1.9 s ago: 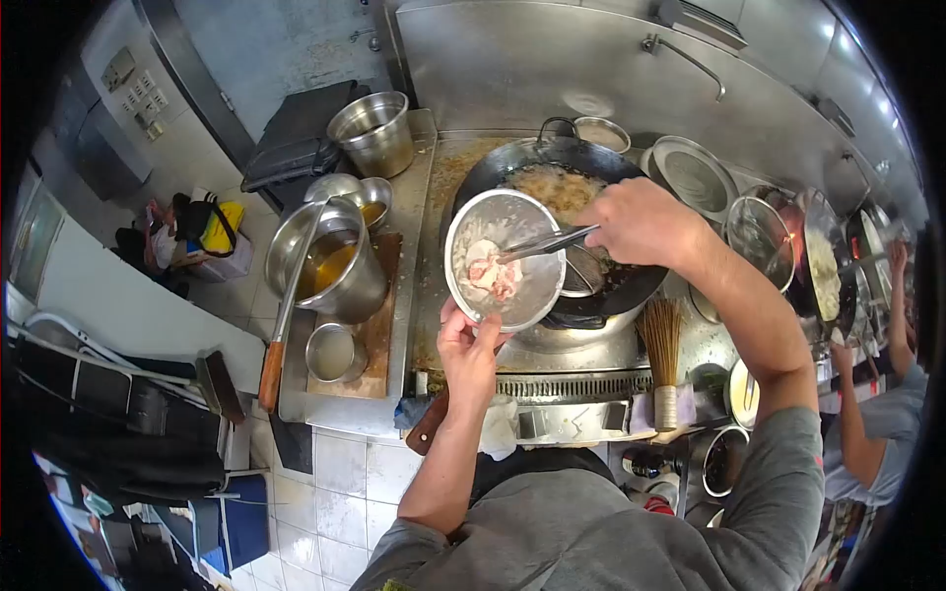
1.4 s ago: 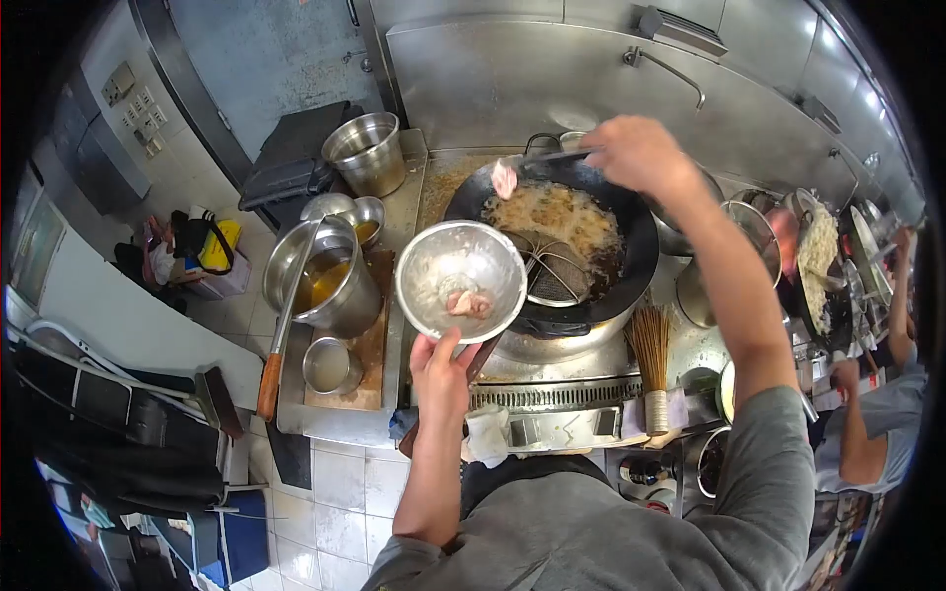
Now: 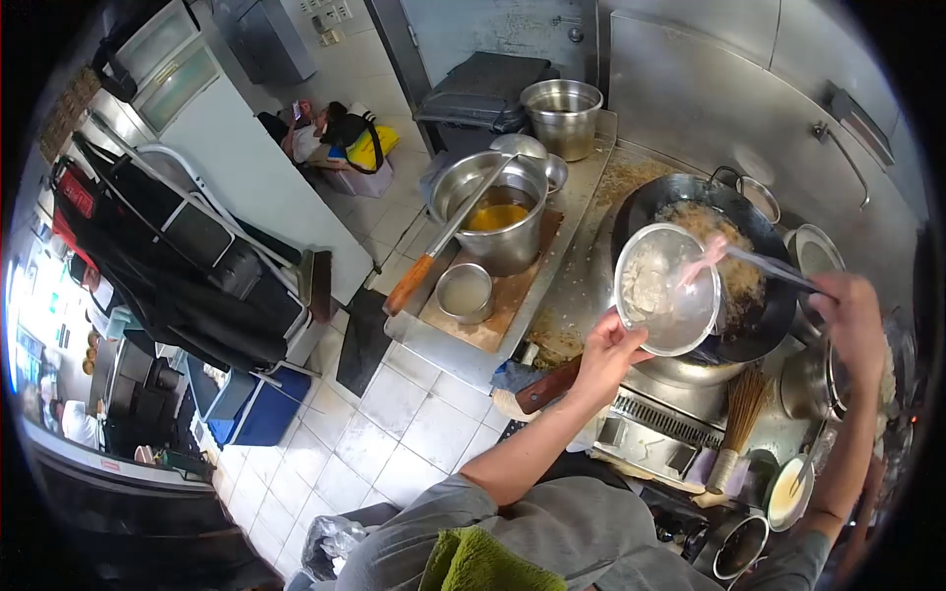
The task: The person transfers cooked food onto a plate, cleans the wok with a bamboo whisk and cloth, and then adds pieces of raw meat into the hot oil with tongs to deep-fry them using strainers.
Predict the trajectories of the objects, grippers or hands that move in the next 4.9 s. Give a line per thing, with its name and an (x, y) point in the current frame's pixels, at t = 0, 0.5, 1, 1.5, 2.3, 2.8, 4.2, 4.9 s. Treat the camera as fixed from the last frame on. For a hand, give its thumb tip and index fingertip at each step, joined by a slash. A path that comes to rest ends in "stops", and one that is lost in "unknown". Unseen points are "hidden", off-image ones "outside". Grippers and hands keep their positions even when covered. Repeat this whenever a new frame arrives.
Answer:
batter-smeared steel bowl: (667, 290) (625, 277) (495, 385) (394, 450) (579, 514) outside hidden hidden
metal tongs: (774, 267) (787, 315) (768, 243) (476, 304) hidden hidden (477, 308) (477, 308)
raw meat piece: (704, 259) (761, 307) hidden hidden hidden hidden hidden hidden
wooden-handled spider strainer: (550, 387) (550, 387) (550, 387) (550, 387) (550, 387) (550, 387) (722, 322) (727, 319)
fine mesh strainer with metal handle: (854, 359) (854, 359) (854, 359) (854, 359) (854, 359) (854, 359) (854, 359) (747, 258)
left hand: (642, 330)/(645, 316) (591, 321)/(588, 304) (465, 442)/(463, 424) (387, 495)/(382, 482) (537, 504)/(560, 491) outside (577, 434)/(613, 391) (556, 359)/(593, 319)
right hand: (820, 298)/(821, 285) (804, 334)/(809, 330) (796, 295)/(795, 285) (496, 305)/(498, 296) outside outside (813, 453)/(810, 438) (823, 448)/(823, 435)

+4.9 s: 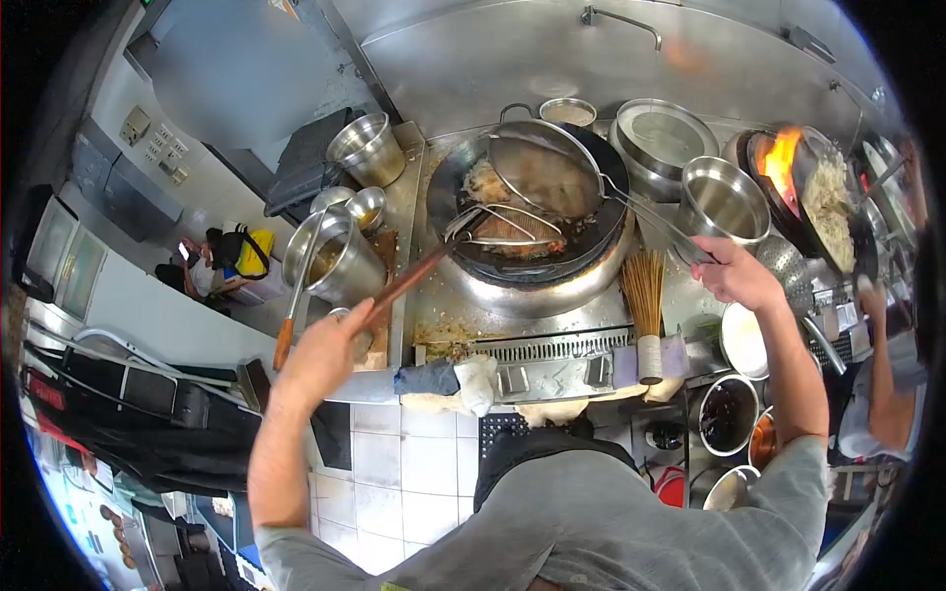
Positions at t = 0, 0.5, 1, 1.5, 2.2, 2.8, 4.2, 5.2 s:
wooden-handled spider strainer: (503, 232) (489, 203) (517, 223) (509, 209) (480, 169) (458, 112) (470, 129) (483, 134)
fine mesh strainer with metal handle: (544, 168) (578, 184) (565, 178) (590, 126) (587, 114) (551, 150) (574, 170) (515, 192)
browned fried meat pieces: (517, 236) (501, 238) (460, 238) (474, 212) (427, 181) (419, 112) (404, 140) (416, 135)
left hand: (347, 341)/(361, 300) (377, 302)/(384, 295) (387, 300)/(398, 305) (391, 324)/(411, 322) (417, 364)/(430, 348) (385, 304)/(398, 285) (396, 302)/(408, 289) (396, 300)/(415, 280)
right hand: (703, 276)/(692, 265) (614, 344)/(615, 317) (548, 363)/(565, 339) (628, 303)/(632, 279) (682, 226)/(679, 200) (680, 222)/(664, 200) (687, 245)/(680, 227) (608, 305)/(607, 262)

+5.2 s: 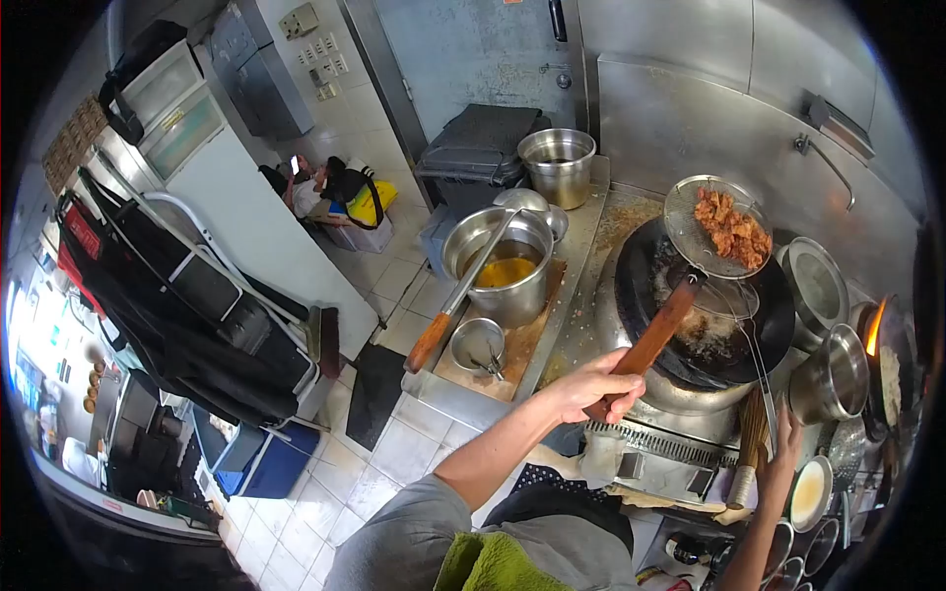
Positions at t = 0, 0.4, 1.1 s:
wooden-handled spider strainer: (717, 228) (742, 247) (752, 259)
browned fried meat pieces: (732, 228) (756, 249) (765, 258)
left hand: (641, 379)/(652, 360) (671, 409)/(672, 389) (688, 434)/(684, 420)
right hand: (766, 441)/(786, 407) (658, 532)/(652, 528) (694, 489)/(690, 488)

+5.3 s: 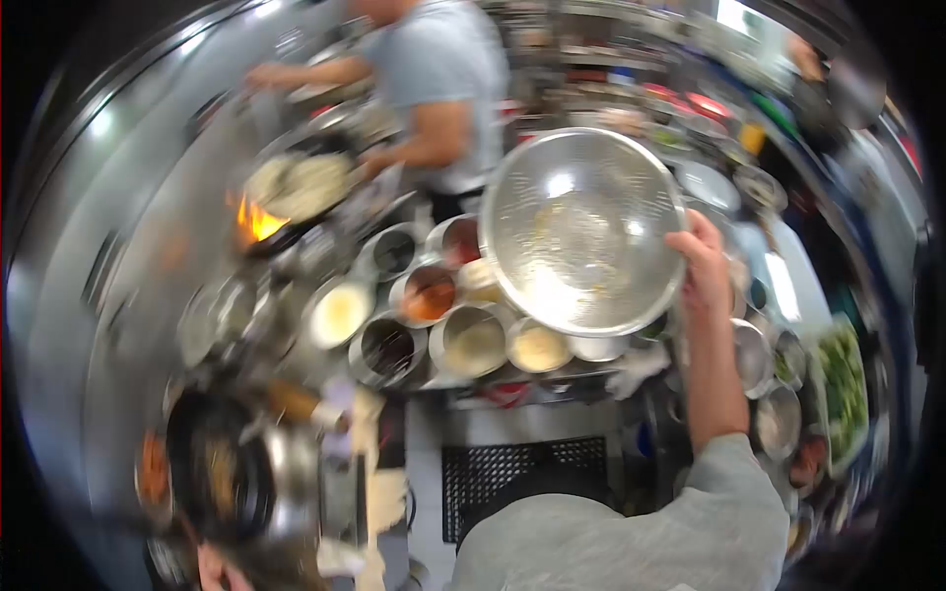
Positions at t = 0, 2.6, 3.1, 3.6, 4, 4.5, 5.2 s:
wooden-handled spider strainer: (154, 476) hidden hidden (152, 533) (156, 516) (177, 506) (165, 503)
fine mesh strainer with metal handle: hidden hidden hidden (191, 491) (179, 490) (162, 452) (150, 431)
batch of pale battered meat: (220, 476) (220, 476) (220, 476) (220, 476) (220, 476) (204, 476) (197, 477)

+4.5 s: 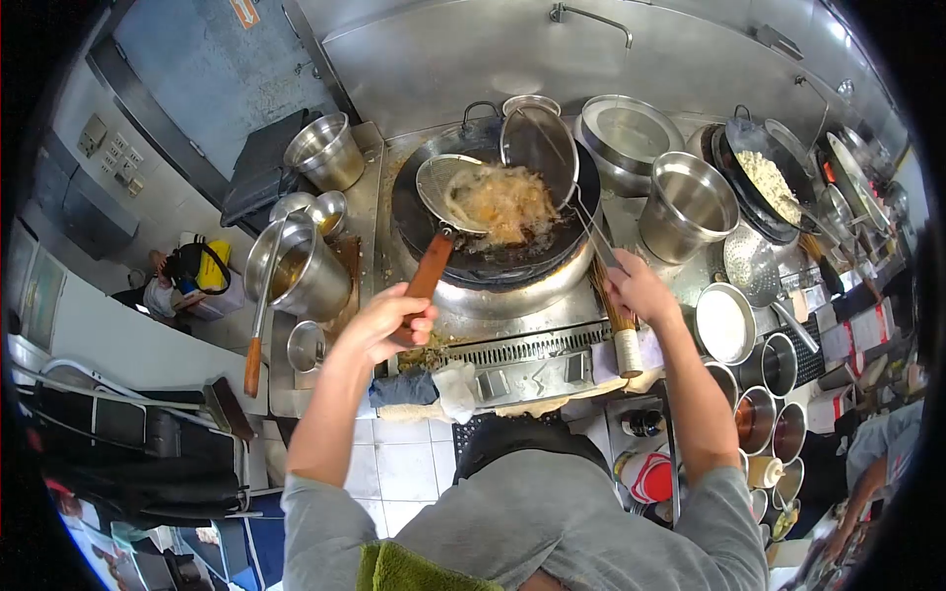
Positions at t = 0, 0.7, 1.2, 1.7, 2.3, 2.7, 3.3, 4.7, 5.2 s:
wooden-handled spider strainer: (461, 194) (432, 162) (509, 203) (474, 221) (474, 233) (475, 235) (474, 237) (490, 220) (490, 220)
fine mesh strainer with metal handle: (538, 157) (562, 135) (574, 118) (566, 119) (457, 145) (465, 143) (492, 161) (424, 81) (431, 123)
left hand: (426, 302)/(424, 292) (419, 328)/(410, 303) (403, 350)/(415, 302) (386, 382)/(387, 333) (398, 402)/(392, 366) (397, 406)/(387, 371) (390, 410)/(378, 374) (391, 465)/(393, 462) (456, 554)/(462, 554)
right hand: (618, 270)/(613, 265) (664, 270)/(658, 245) (652, 263)/(649, 241) (646, 244)/(647, 221) (590, 205)/(571, 194) (595, 206)/(583, 194) (593, 235)/(584, 223) (503, 96)/(498, 92) (494, 105)/(485, 100)

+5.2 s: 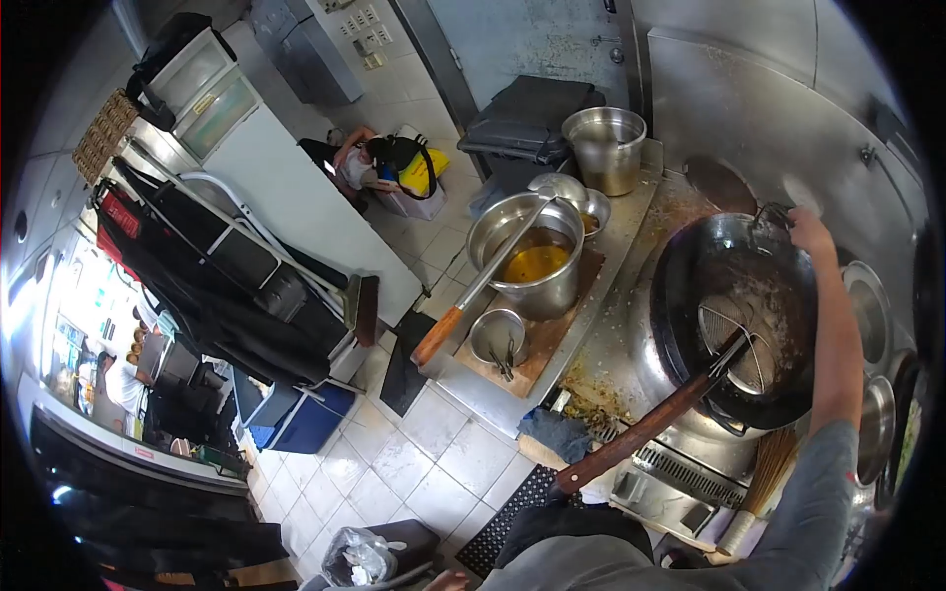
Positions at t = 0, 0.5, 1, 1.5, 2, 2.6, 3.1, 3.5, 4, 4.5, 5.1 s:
fine mesh strainer with metal handle: (720, 186) (898, 305) (884, 413) stops
left hand: (466, 572)/(469, 573) (466, 491)/(469, 489) (478, 480)/(480, 478) (477, 516)/(477, 513) (456, 555)/(461, 554) (460, 563)/(462, 561) (461, 564)/(460, 557) (458, 585)/(456, 566) (444, 584)/(455, 580) (461, 576)/(461, 566) (458, 560)/(465, 560)
right hand: (798, 228)/(792, 214) (871, 491)/(874, 477) unknown

